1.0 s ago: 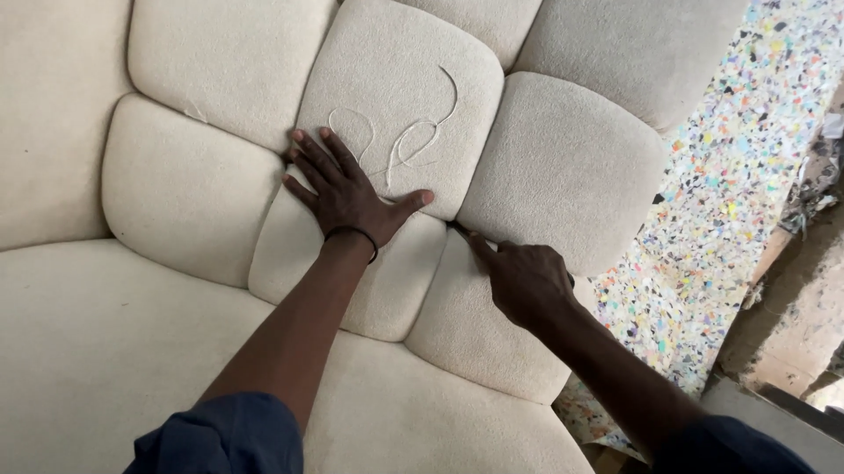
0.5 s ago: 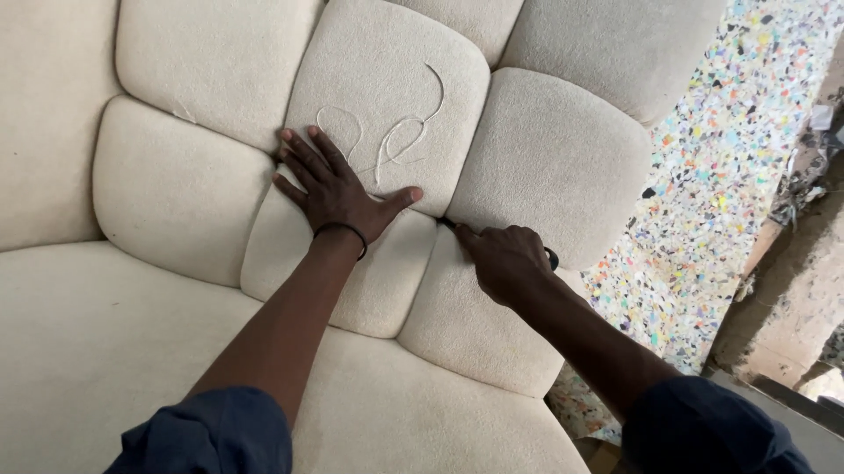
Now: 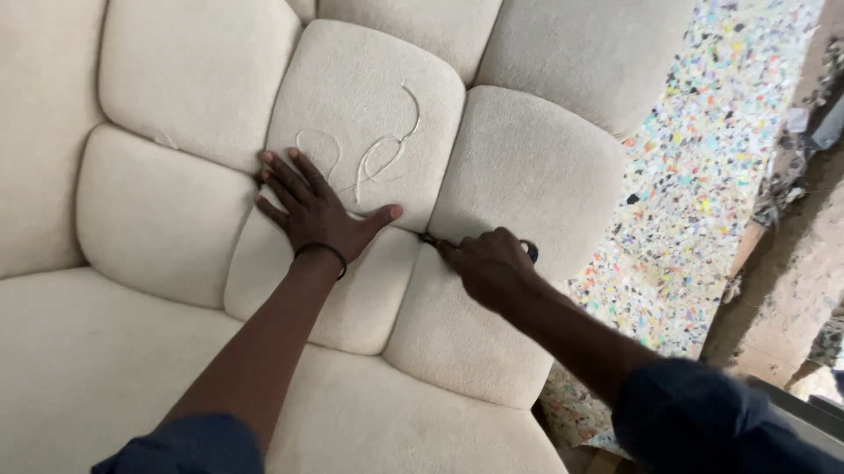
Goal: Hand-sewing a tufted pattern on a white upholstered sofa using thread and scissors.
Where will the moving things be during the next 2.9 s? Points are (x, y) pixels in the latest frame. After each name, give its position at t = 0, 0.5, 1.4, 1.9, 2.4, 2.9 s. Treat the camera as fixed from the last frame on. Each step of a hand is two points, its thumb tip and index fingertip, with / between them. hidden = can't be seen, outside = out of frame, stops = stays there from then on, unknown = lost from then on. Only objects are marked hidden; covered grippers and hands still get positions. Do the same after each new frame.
right hand: (472, 262)/(455, 257) (473, 265)/(441, 241) (475, 271)/(443, 242) (483, 277)/(454, 244) (476, 263)/(443, 240) (466, 268)/(438, 236)

